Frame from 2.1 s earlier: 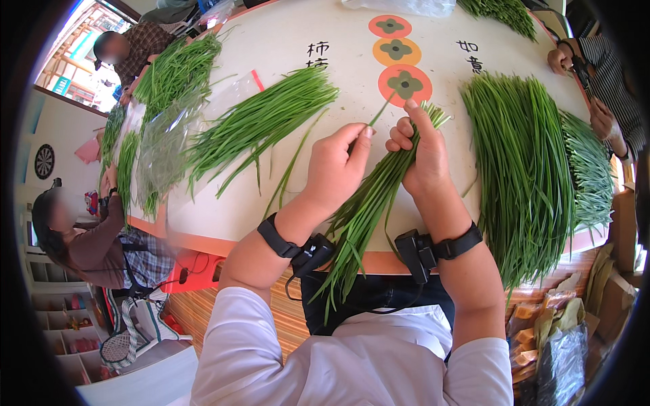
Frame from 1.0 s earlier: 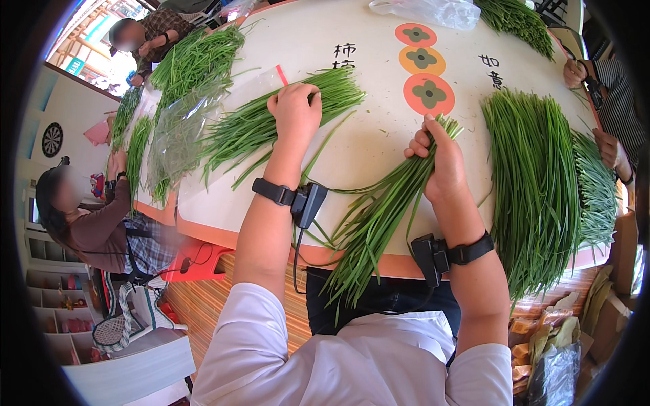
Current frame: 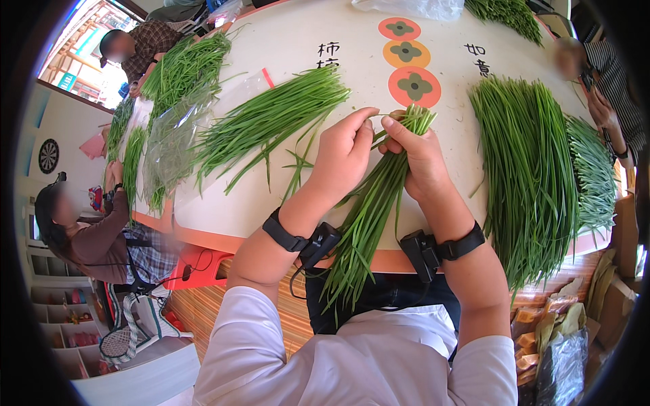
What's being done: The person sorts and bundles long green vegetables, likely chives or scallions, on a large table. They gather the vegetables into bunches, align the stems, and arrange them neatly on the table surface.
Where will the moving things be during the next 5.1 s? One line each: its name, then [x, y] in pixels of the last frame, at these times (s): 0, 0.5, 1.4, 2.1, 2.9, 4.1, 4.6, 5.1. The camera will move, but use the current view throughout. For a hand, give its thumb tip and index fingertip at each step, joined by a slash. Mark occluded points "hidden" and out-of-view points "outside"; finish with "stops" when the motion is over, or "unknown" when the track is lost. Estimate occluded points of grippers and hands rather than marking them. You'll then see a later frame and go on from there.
bunch of green chives: [381, 191] [382, 190] [385, 193] [381, 191] [382, 196] [389, 185] [394, 194] [391, 197]
left hand: [368, 124]/[376, 113] [372, 129]/[371, 123] [353, 126]/[353, 125] [361, 124]/[359, 118] [328, 107]/[325, 102] [302, 144]/[303, 135] [314, 123]/[314, 115] [326, 110]/[328, 102]
right hand: [388, 119]/[391, 120] [408, 110]/[401, 117] [397, 111]/[400, 124] [396, 117]/[395, 121] [394, 118]/[397, 122] [431, 108]/[429, 110] [422, 107]/[424, 109] [412, 112]/[412, 113]

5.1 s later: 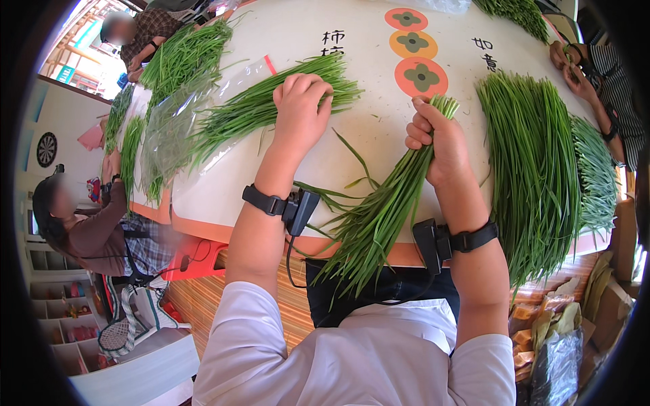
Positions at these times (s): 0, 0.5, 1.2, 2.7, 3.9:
left hand: [329, 99]/[333, 90] [385, 130]/[390, 115] [394, 153]/[401, 137] [320, 114]/[321, 114] [385, 135]/[387, 132]
right hand: [419, 102]/[419, 104] [398, 108]/[395, 108] [405, 110]/[402, 111] [414, 107]/[413, 106] [393, 109]/[394, 116]

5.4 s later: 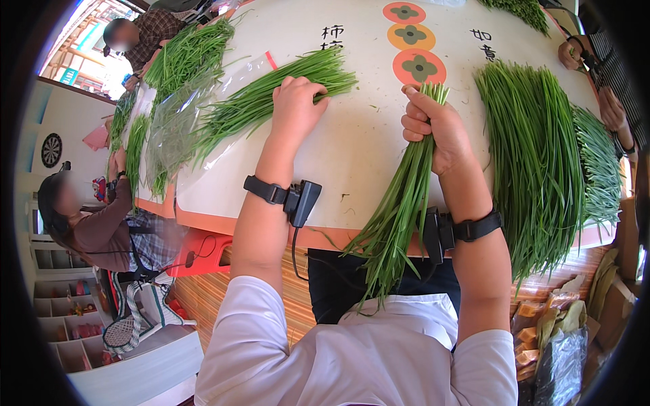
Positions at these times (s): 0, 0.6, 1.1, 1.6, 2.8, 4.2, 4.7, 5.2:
bunch of green chives: [408, 185] [394, 182] [392, 184] [396, 183] [391, 181] [410, 178] [420, 182] [410, 183]
left hand: [324, 100]/[323, 95] [386, 122]/[388, 115] [398, 131]/[399, 116] [336, 100]/[336, 90] [372, 107]/[370, 106] [359, 102]/[363, 101] [370, 119]/[372, 116] [347, 107]/[350, 99]
right hand: [410, 90]/[409, 92] [394, 94]/[397, 100] [400, 98]/[399, 101] [404, 96]/[403, 95] [388, 97]/[388, 100] [438, 79]/[440, 87] [415, 91]/[401, 91] [406, 90]/[406, 96]

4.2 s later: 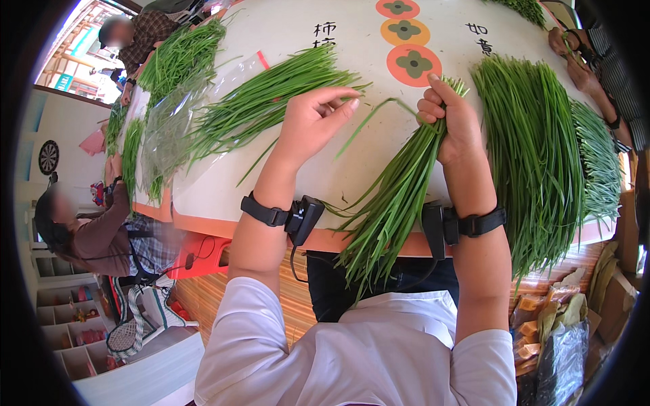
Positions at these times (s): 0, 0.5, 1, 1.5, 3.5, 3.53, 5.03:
bunch of green chives: [406, 177] [416, 182] [406, 182] [404, 183] [389, 184] stops
left hand: [352, 101]/[356, 100] [364, 118]/[366, 114] [341, 105]/[344, 98] [335, 100]/[343, 93] [381, 115]/[381, 110] [381, 115]/[381, 110] [340, 88]/[341, 85]
right hand: [433, 76]/[435, 83] [409, 88]/[395, 89] [400, 88]/[400, 93] [397, 91]/[398, 95] [385, 101]/[388, 101] [385, 101]/[388, 101] [411, 86]/[409, 85]

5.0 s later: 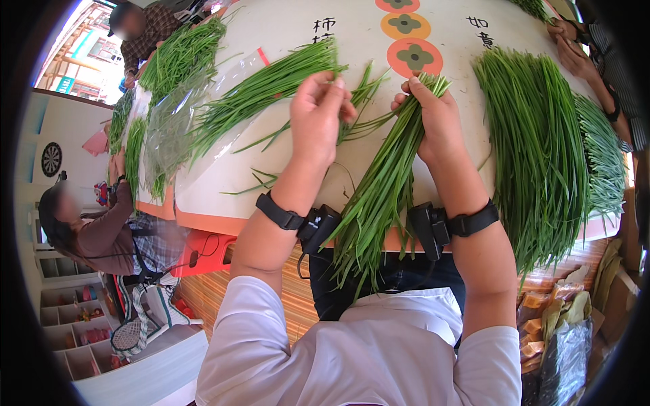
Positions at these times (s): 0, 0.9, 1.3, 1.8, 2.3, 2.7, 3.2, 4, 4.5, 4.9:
bunch of green chives: [389, 175] [393, 176] [393, 176] [385, 174] [383, 179] [376, 177] [369, 180] [406, 156] [437, 166] [408, 171]
small handful of loose chives: [341, 124] [341, 124] [341, 124] [341, 124] [341, 124] [341, 124] [341, 124] [341, 124] [314, 119] [315, 121]
left hand: [341, 82]/[342, 79] [392, 119]/[397, 100] [397, 123]/[388, 93] [412, 150]/[407, 109] [408, 157]/[412, 152] [393, 131]/[393, 127] [393, 146]/[396, 143] [412, 189]/[427, 170] [367, 109]/[357, 94] [351, 107]/[346, 96]
right hand: [413, 79]/[411, 78] [395, 81]/[404, 71] [402, 83]/[408, 76] [382, 97]/[382, 72] [384, 96]/[389, 72] [399, 74]/[379, 72] [370, 116]/[356, 116] [460, 59]/[451, 69] [441, 66]/[444, 74] [403, 87]/[407, 91]

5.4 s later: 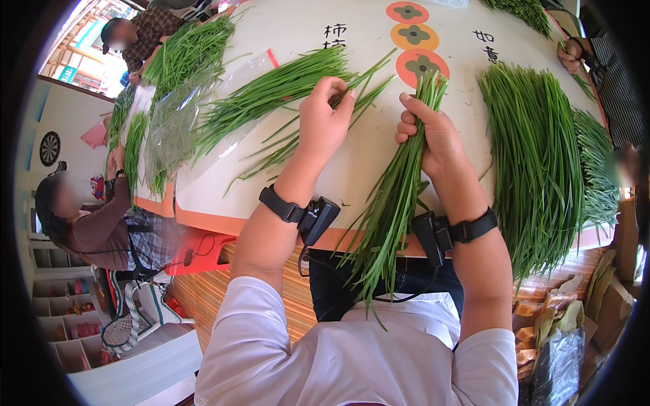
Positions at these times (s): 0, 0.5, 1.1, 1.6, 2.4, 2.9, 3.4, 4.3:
small handful of loose chives: [327, 120] [346, 136] [351, 139] [357, 142] [360, 136] [373, 133] [369, 130] [353, 132]
left hand: [353, 94]/[346, 91] [391, 121]/[389, 115] [383, 114]/[385, 107] [392, 113]/[393, 106] [383, 108]/[385, 103] [369, 98]/[385, 101] [372, 93]/[387, 95] [356, 84]/[365, 87]
right hand: [404, 96]/[409, 103] [402, 94]/[407, 109] [404, 98]/[402, 105] [399, 98]/[397, 106] [399, 103]/[400, 105] [398, 103]/[398, 108] [388, 112]/[388, 112] [387, 111]/[387, 109]

